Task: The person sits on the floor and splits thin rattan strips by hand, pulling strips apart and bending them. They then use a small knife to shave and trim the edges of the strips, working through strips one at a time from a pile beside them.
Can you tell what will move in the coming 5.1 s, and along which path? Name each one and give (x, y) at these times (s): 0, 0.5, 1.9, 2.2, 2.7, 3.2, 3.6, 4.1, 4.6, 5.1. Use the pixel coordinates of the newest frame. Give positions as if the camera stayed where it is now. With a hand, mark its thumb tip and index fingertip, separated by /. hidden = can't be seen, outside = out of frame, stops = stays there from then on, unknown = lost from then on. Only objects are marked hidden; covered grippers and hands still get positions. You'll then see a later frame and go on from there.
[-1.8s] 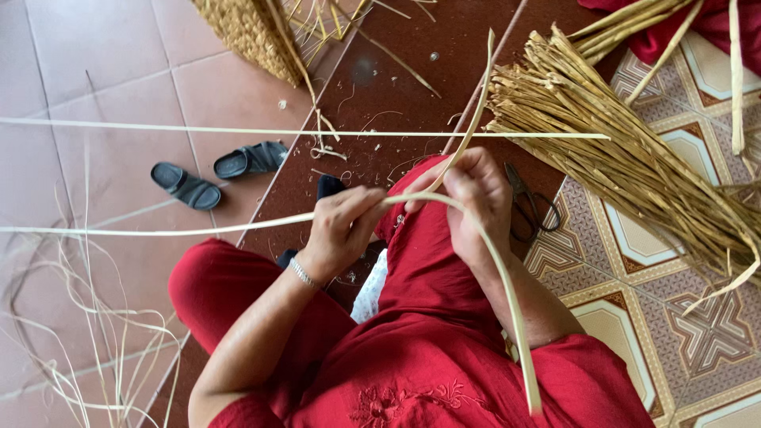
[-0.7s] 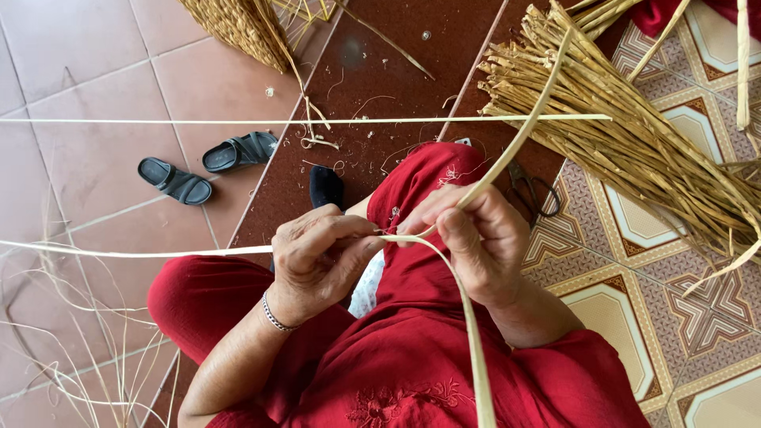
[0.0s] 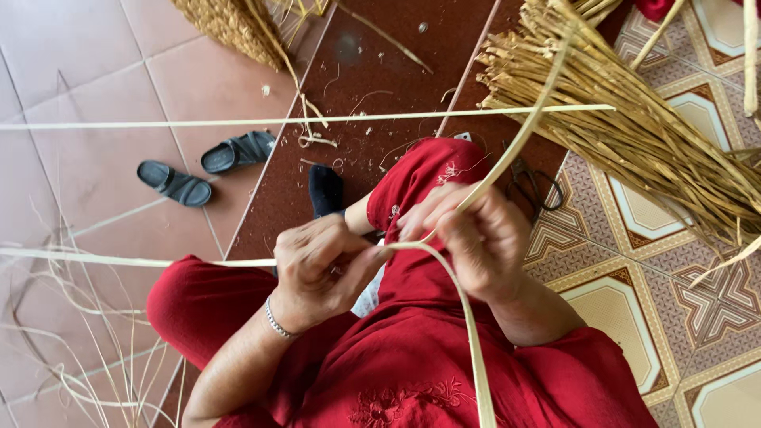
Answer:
long pale split rattan strip: (395, 246) (425, 209) (365, 186) (350, 184) (353, 177) (327, 180) (336, 158) (370, 272) (186, 384) (200, 359)
left hand: (390, 246)/(360, 256) (416, 222)/(376, 223) (357, 189)/(336, 203) (344, 190)/(322, 204) (341, 186)/(324, 199) (323, 188)/(313, 196) (333, 165)/(324, 176) (374, 284)/(365, 273) (322, 418)/(307, 399) (350, 405)/(340, 374)
right hand: (450, 221)/(438, 221) (472, 150)/(459, 157) (455, 85)/(448, 95) (454, 68)/(450, 78) (437, 58)/(432, 64) (448, 45)/(444, 54) (376, 137)/(358, 130) (439, 255)/(437, 269) outside/(394, 425) (512, 414)/(456, 405)

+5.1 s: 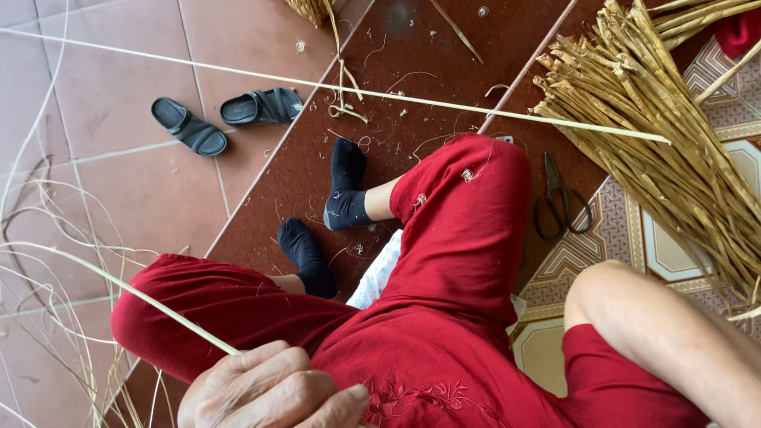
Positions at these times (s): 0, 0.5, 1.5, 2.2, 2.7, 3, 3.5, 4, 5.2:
long pale split rattan strip: (226, 347) (220, 351) (283, 344) (348, 293) (349, 237) (337, 223) (335, 203) (345, 186) (335, 182)
left hand: (365, 412)/(362, 382) outside/(354, 394) (255, 324)/(249, 294) (313, 281)/(294, 279) (307, 223)/(299, 223) (311, 221)/(301, 227) (333, 203)/(324, 207) (303, 193)/(304, 192) (322, 187)/(320, 189)
right hand: outside outside (486, 413)/(449, 404) (517, 182)/(490, 182) (516, 110)/(497, 108) (512, 90)/(495, 85) (494, 134)/(450, 104) (382, 167)/(373, 173) (396, 111)/(390, 120)

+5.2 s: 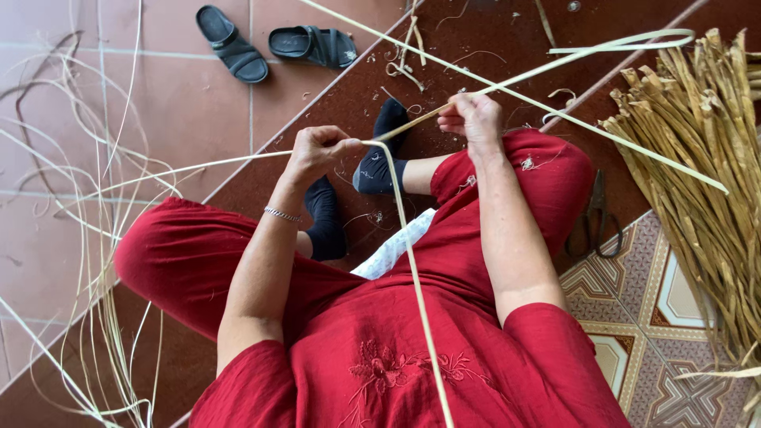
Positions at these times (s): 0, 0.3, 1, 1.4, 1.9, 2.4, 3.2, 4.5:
long pale split rattan strip: (372, 143) (364, 142) (429, 156) (236, 295) (313, 274) (339, 230) (385, 201) (344, 145)
left hand: (358, 144)/(355, 146) (357, 145)/(354, 145) (423, 158)/(414, 156) (314, 376)/(287, 364) (270, 231)/(264, 213) (316, 215)/(297, 216) (373, 202)/(355, 182) (334, 143)/(316, 157)
right hand: (457, 86)/(447, 95) (454, 83)/(446, 88) (461, 140)/(454, 151) (479, 424)/(439, 415) (501, 378)/(475, 359) (562, 174)/(539, 183) (405, 198)/(398, 187) (484, 187)/(516, 92)

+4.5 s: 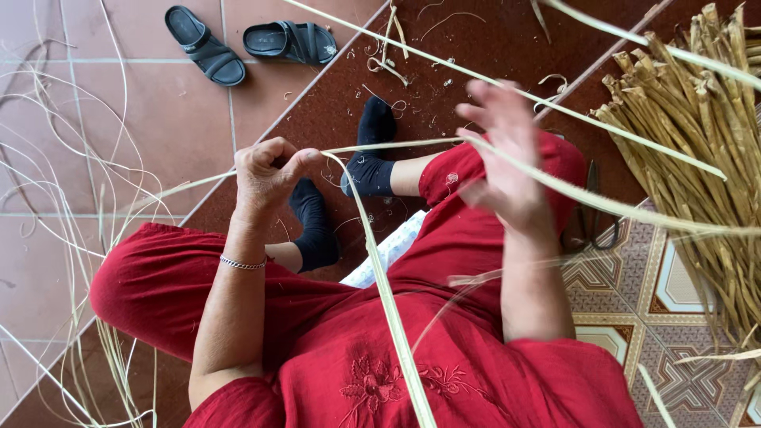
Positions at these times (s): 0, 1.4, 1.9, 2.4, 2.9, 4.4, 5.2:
long pale split rattan strip: (328, 152) (362, 152) (351, 147) (343, 154) (349, 140) (264, 382) (349, 234)
left hand: (317, 151)/(300, 166) (340, 158)/(334, 160) (336, 149)/(324, 157) (339, 153)/(323, 159) (334, 140)/(325, 152) (197, 353)/(173, 333) (272, 217)/(248, 230)
right hand: (472, 199)/(501, 94) (383, 139)/(371, 146) (407, 104)/(396, 112) (404, 96)/(398, 108) (386, 109)/(376, 110) (444, 365)/(422, 356) (466, 93)/(454, 102)

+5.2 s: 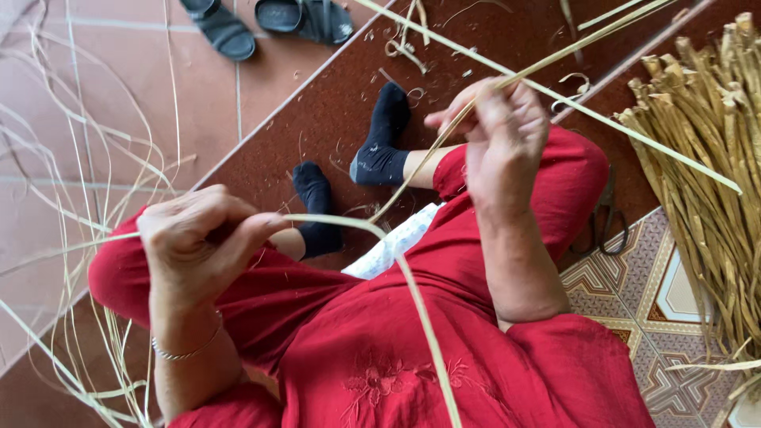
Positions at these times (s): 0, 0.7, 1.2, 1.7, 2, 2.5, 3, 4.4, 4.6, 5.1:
long pale split rattan strip: (363, 224) (346, 174) (353, 154) (348, 147) (351, 146) (345, 131) (367, 138) (366, 140) (356, 128) (368, 125)
left hand: (286, 201)/(260, 213) (336, 172)/(314, 179) (301, 159)/(294, 161) (339, 150)/(326, 151) (341, 150)/(333, 150) (340, 132)/(337, 134) (358, 138)/(344, 147) (368, 136)/(359, 136) (358, 121)/(354, 125) (368, 122)/(353, 140)
right hand: (494, 86)/(481, 94) (404, 170)/(385, 143) (407, 131)/(396, 141) (410, 84)/(404, 94) (416, 82)/(409, 93) (438, 63)/(409, 68) (367, 129)/(355, 127) (381, 89)/(380, 102) (374, 105)/(365, 91) (360, 111)/(344, 116)

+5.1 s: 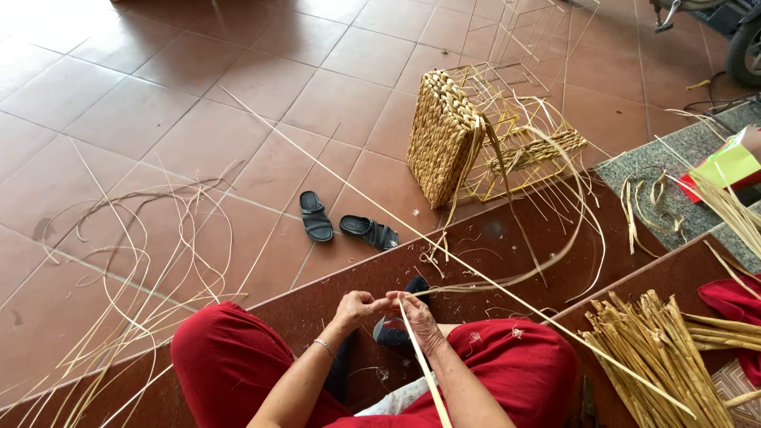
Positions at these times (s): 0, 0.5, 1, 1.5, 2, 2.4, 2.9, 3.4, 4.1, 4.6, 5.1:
long pale split rattan strip: (398, 297) (398, 310) (398, 311) (393, 306) (391, 301) (395, 305) (422, 306) (412, 314) (471, 334) (464, 340) (412, 285)
left hand: (399, 295)/(382, 307) (407, 303)/(403, 299) (409, 308)/(412, 304) (397, 293)/(398, 300) (402, 289)/(404, 292) (405, 300)/(398, 302) (425, 312)/(424, 310) (413, 314)/(407, 309) (314, 228)/(305, 233) (140, 225)/(127, 227) (340, 288)/(348, 267)
right hand: (397, 285)/(383, 286) (390, 286)/(390, 299) (390, 284)/(397, 295) (394, 278)/(389, 287) (383, 287)/(377, 290) (379, 293)/(375, 302) (397, 280)/(389, 287) (345, 324)/(346, 307) (481, 356)/(481, 322) (490, 337)/(473, 328) (400, 272)/(382, 271)

